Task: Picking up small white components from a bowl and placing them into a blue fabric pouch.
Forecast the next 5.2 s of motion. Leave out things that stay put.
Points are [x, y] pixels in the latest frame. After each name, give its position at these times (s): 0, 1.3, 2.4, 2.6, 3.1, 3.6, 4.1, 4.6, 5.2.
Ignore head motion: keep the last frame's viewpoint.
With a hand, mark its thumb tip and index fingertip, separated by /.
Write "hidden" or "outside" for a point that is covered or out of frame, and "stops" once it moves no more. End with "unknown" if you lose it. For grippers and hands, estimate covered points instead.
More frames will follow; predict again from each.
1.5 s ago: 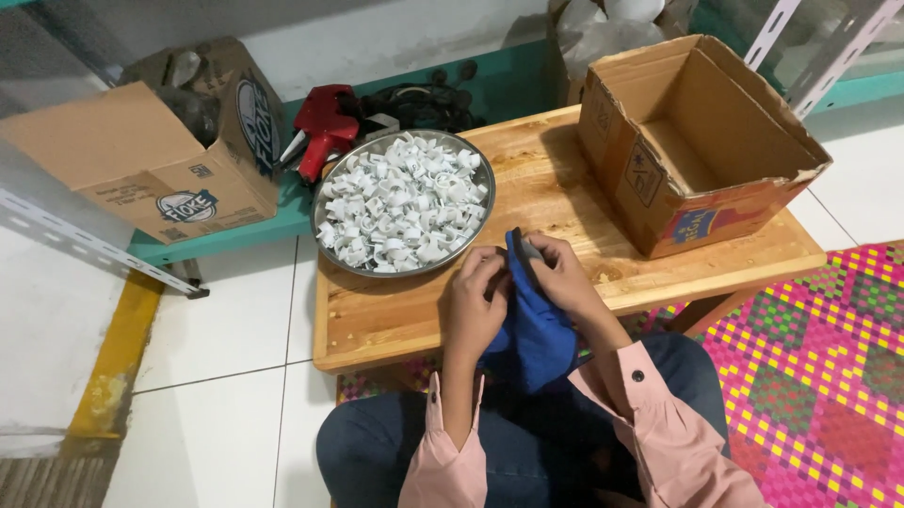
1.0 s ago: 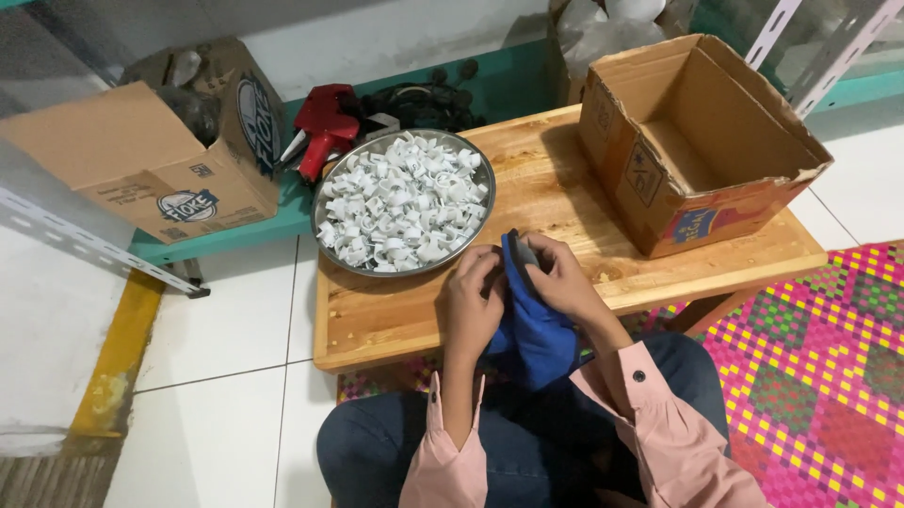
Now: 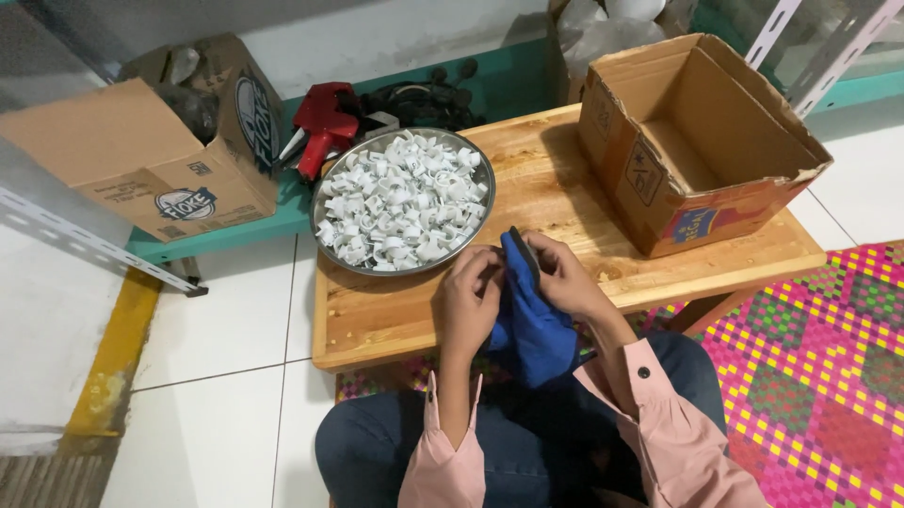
left hand: [497, 276]/[503, 267] [502, 266]/[499, 254] [494, 261]/[505, 271] stops
right hand: [506, 260]/[507, 255] [517, 257]/[518, 239] [506, 264]/[504, 242] [511, 257]/[508, 245] [509, 265]/[505, 242] [505, 263]/[506, 252] [511, 260]/[511, 257] [514, 264]/[513, 253] [519, 266]/[505, 238]

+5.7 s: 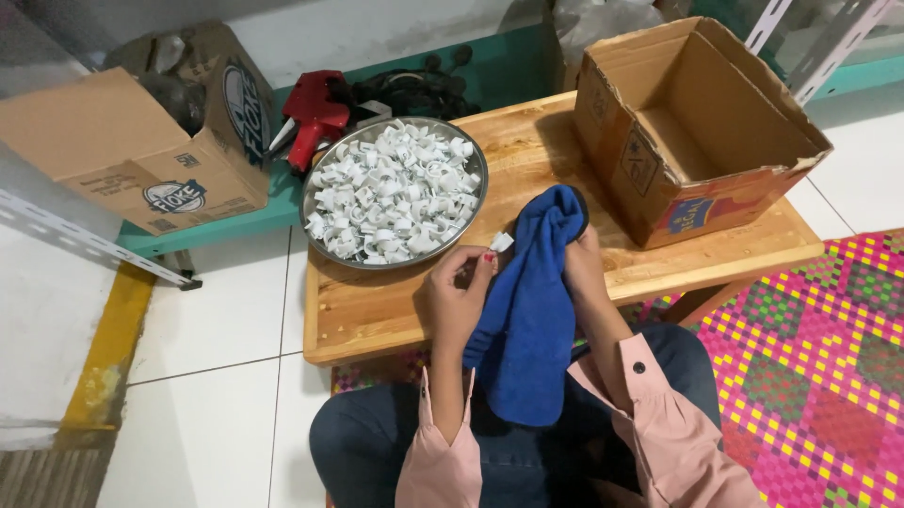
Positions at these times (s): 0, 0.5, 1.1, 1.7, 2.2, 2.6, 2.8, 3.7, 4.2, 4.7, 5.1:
small white cable clip: [501, 243] [510, 253] [509, 257] [506, 253] [512, 257] [511, 257] [506, 254] [510, 262] [511, 261] [497, 253] [497, 252]
left hand: [488, 255]/[495, 259] [495, 257]/[505, 263] [502, 259]/[507, 263] [499, 262]/[505, 267] [503, 267]/[508, 268] [500, 263]/[506, 268] [500, 266]/[507, 274] [505, 268]/[504, 291] [505, 266]/[507, 287] [487, 264]/[491, 284] [481, 262]/[484, 292]
right hand: [547, 226]/[547, 217] [505, 261]/[507, 247] [507, 252]/[510, 260] [508, 251]/[506, 249] [514, 253]/[518, 264] [513, 262]/[511, 260] [504, 253]/[501, 253] [513, 259]/[517, 266] [515, 261]/[519, 267] [517, 259]/[525, 228] [499, 271]/[493, 255]

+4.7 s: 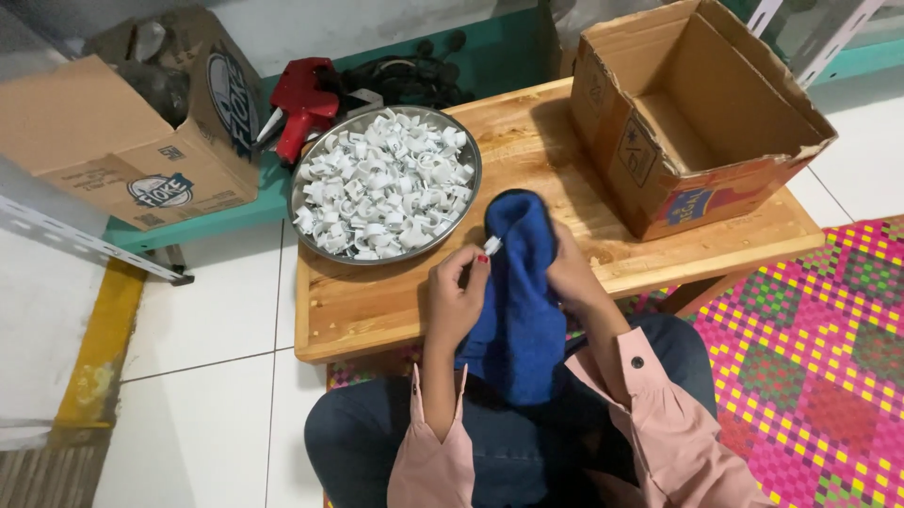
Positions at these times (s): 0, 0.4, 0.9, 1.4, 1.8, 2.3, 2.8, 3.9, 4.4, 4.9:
small white cable clip: [492, 246] [492, 245] [493, 244] [494, 255] [496, 263] [492, 260] [488, 257] hidden hidden [486, 264]
left hand: [482, 257]/[486, 277] [475, 255]/[478, 286] [490, 251]/[484, 245] [488, 261]/[492, 251] [495, 271]/[502, 264] [496, 263]/[509, 274] [494, 261]/[496, 253] [492, 275]/[503, 271] [494, 264]/[498, 274] [492, 263]/[500, 272]
right hand: [513, 251]/[521, 219] [495, 263]/[488, 247] [503, 255]/[507, 229] [488, 269]/[489, 238] [494, 258]/[504, 250] [488, 253]/[505, 261] [503, 248]/[511, 241] [488, 253]/[498, 248] [491, 253]/[503, 257] [485, 257]/[504, 260]

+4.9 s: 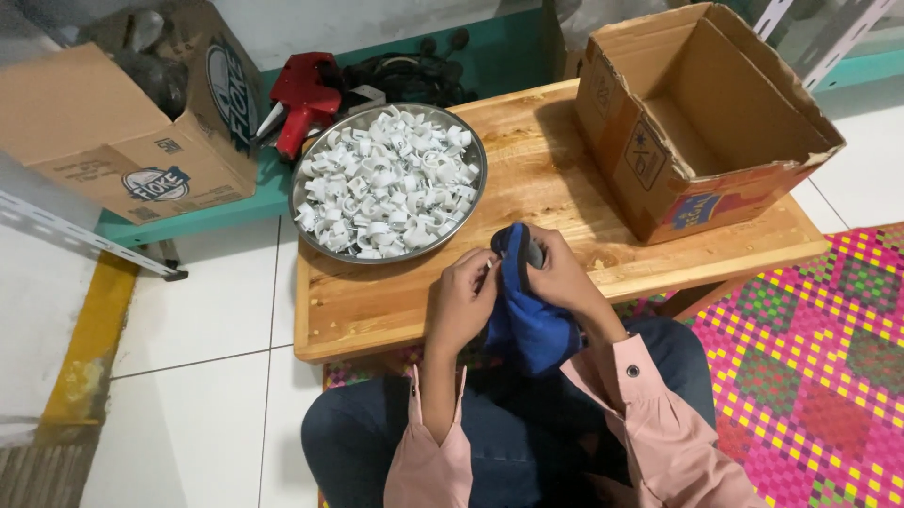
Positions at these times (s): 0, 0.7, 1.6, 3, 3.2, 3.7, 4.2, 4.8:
small white cable clip: [490, 264] [489, 264] hidden [510, 249] [505, 250] [490, 242] [485, 261] [489, 271]
left hand: [496, 263]/[503, 272] [495, 266]/[501, 273] [500, 277]/[497, 285] [503, 268]/[505, 248] [501, 262]/[497, 242] [470, 247]/[476, 242] [467, 250]/[475, 260] [478, 254]/[475, 280]
right hand: [489, 257]/[508, 260] [490, 256]/[509, 260] [490, 254]/[509, 259] [512, 248]/[514, 255] [500, 252]/[500, 250] [530, 236]/[528, 236] [484, 283]/[489, 260] [493, 276]/[512, 284]

